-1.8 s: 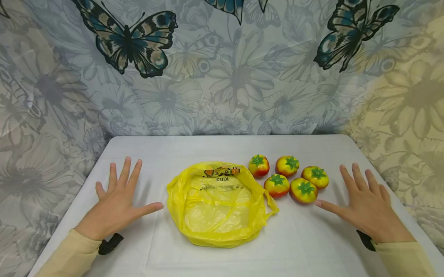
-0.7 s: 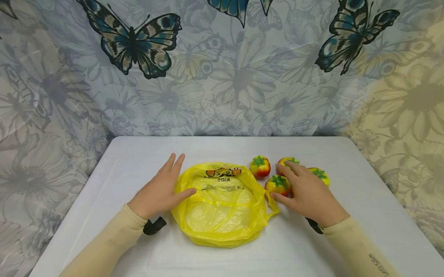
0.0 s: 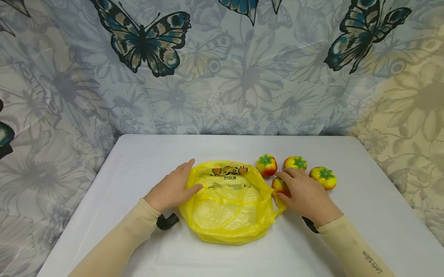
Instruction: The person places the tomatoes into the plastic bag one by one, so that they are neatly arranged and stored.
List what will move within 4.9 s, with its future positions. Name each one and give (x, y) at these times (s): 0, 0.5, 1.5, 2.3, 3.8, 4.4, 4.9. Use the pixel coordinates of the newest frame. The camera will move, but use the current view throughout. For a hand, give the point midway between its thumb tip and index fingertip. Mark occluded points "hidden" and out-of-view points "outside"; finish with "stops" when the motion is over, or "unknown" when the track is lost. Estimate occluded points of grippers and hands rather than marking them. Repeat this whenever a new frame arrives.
yellow-red artificial tomato: (280, 186) (279, 177) (206, 180) (206, 183) (209, 180) stops
yellow-red artificial tomato: hidden hidden hidden hidden (306, 189) (304, 189) (300, 182)
right hand: (283, 186) (281, 178) (207, 181) (207, 183) (307, 187) (306, 189) (301, 182)

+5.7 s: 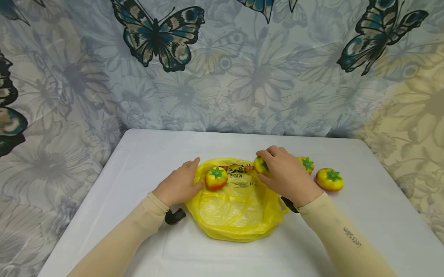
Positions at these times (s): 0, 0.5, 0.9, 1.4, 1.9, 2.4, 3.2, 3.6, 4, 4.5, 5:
yellow-red artificial tomato: (262, 165) (239, 172) (235, 176) (235, 179) (236, 178) (242, 178) stops
yellow-red artificial tomato: (330, 180) (330, 180) (330, 180) (330, 180) (330, 180) (330, 180) (330, 178) (330, 179) (330, 178) (332, 178) (307, 170)
right hand: (265, 166) (241, 176) (237, 178) (236, 179) (237, 179) (275, 171) (331, 176) (333, 177) (332, 177) (335, 176) (307, 168)

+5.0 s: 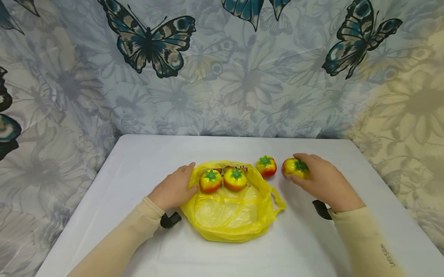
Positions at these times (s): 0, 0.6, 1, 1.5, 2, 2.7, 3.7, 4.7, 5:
yellow-red artificial tomato: (297, 169) (245, 176) (220, 191) (213, 202) (210, 208) stops
right hand: (297, 167) (246, 175) (221, 190) (213, 202) (210, 206) (212, 204) (296, 162) (294, 163) (289, 161)

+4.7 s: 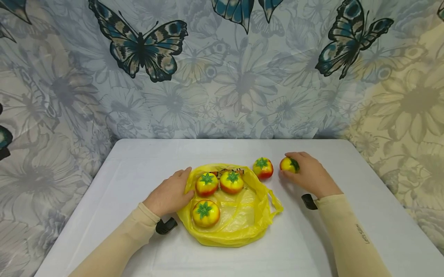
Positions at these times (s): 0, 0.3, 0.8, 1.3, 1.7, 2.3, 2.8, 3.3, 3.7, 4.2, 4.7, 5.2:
yellow-red artificial tomato: (289, 166) (285, 164) (262, 173) (239, 194) (232, 206) (229, 217) stops
right hand: (290, 164) (285, 163) (261, 172) (238, 195) (232, 209) (228, 221) (227, 225) (225, 221) (250, 177) (263, 161) (263, 165) (265, 164)

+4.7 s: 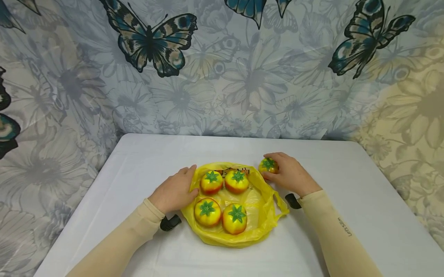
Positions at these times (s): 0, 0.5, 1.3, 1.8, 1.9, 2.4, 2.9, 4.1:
yellow-red artificial tomato: (269, 167) (271, 166) (267, 166) (258, 174) (255, 177) (253, 189) (253, 193) (253, 197)
right hand: (270, 165) (272, 164) (268, 164) (260, 174) (257, 176) (254, 188) stops

